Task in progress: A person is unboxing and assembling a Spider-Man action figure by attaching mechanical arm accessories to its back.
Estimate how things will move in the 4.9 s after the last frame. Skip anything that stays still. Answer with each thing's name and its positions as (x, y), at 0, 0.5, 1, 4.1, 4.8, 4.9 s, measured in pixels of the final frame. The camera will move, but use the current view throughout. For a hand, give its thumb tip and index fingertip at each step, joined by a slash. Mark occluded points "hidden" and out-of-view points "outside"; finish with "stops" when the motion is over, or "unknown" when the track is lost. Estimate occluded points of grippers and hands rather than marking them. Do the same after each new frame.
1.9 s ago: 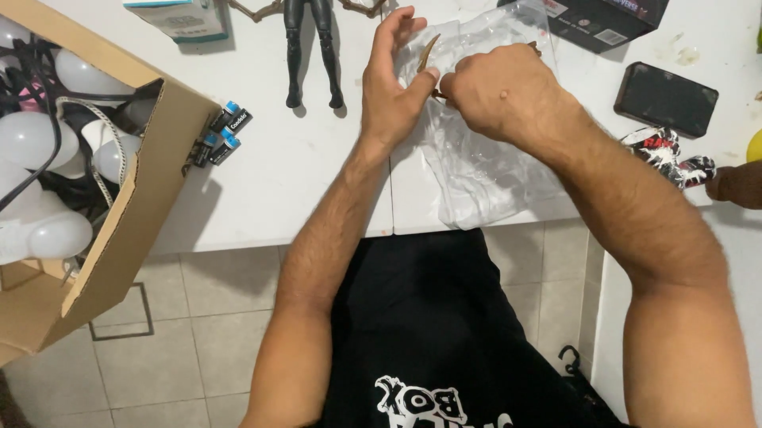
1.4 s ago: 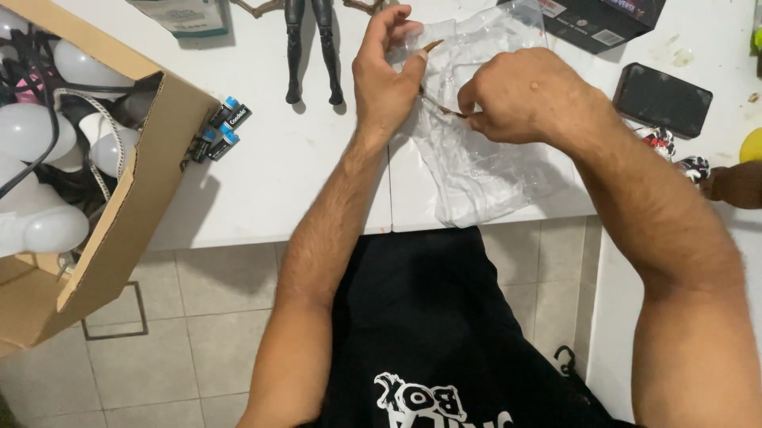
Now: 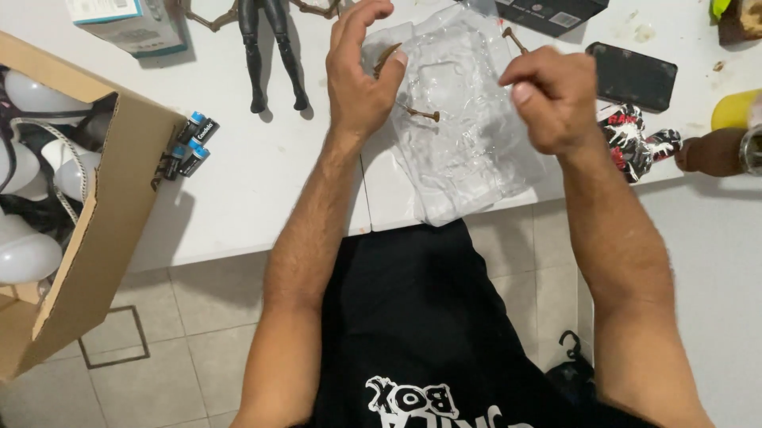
clear plastic packaging tray: (452, 117) (452, 117) (452, 117) (473, 134) (427, 121) (424, 119)
long bronze mechanical arm: (522, 50) (505, 59) (544, 62) (471, 67) stops
left hand: (396, 59)/(388, 10) (411, 65)/(420, 43) (479, 109)/(485, 110) (450, 17)/(424, 13) (379, 159)/(363, 115) (339, 135)/(323, 96)
right hand: (525, 82)/(503, 82) (510, 117)/(488, 111) (562, 60)/(563, 11) (509, 102)/(539, 38) (465, 204)/(495, 161) (471, 203)/(499, 162)

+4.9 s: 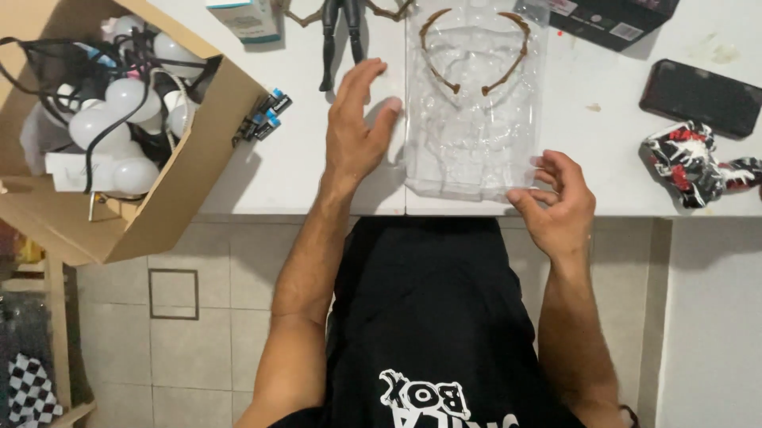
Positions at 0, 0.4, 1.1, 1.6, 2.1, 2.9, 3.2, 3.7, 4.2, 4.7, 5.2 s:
black and red Spider-Man figure: (343, 12) outside (343, 135) (338, 214) (267, 142) (353, 59) stops
short bronze clawed arm: (391, 14) (395, 6) (431, 218) (431, 274) (433, 284) (560, 175) (549, 135) (519, 119) stops
short bronze clawed arm: (301, 20) (284, 4) (312, 55) (351, 125) (191, 153) (301, 82) (303, 76) stops
left hand: (392, 101)/(384, 66) outside (388, 167)/(373, 114) (372, 178)/(357, 181) (308, 139)/(282, 126) (362, 61)/(336, 39) (363, 89)/(330, 55) (448, 188)/(443, 166) (439, 182)/(436, 169) stops
right hand: (511, 190)/(546, 154) (533, 224)/(555, 195) (463, 170)/(458, 150) (389, 213)/(397, 243) (409, 251)/(407, 258) (592, 182)/(602, 182) (544, 151)/(548, 157) (486, 144)/(497, 132) (500, 129)/(522, 102) (504, 134)/(519, 114) (500, 137)/(515, 103)

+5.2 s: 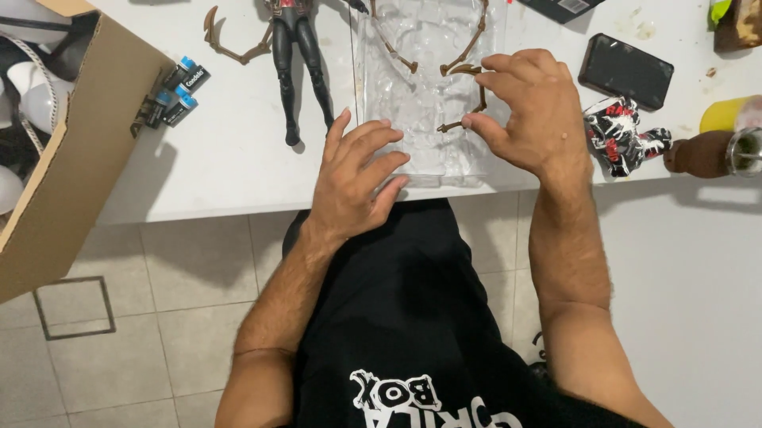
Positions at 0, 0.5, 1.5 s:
black and red Spider-Man figure: (293, 24) (293, 24) (336, 202)
short bronze clawed arm: (237, 57) (237, 57) (253, 234)
left hand: (408, 173)/(404, 162) (297, 83)/(252, 51) (319, 235)/(320, 218)
right hand: (463, 118)/(478, 80) (528, 123)/(543, 104) (340, 236)/(357, 184)

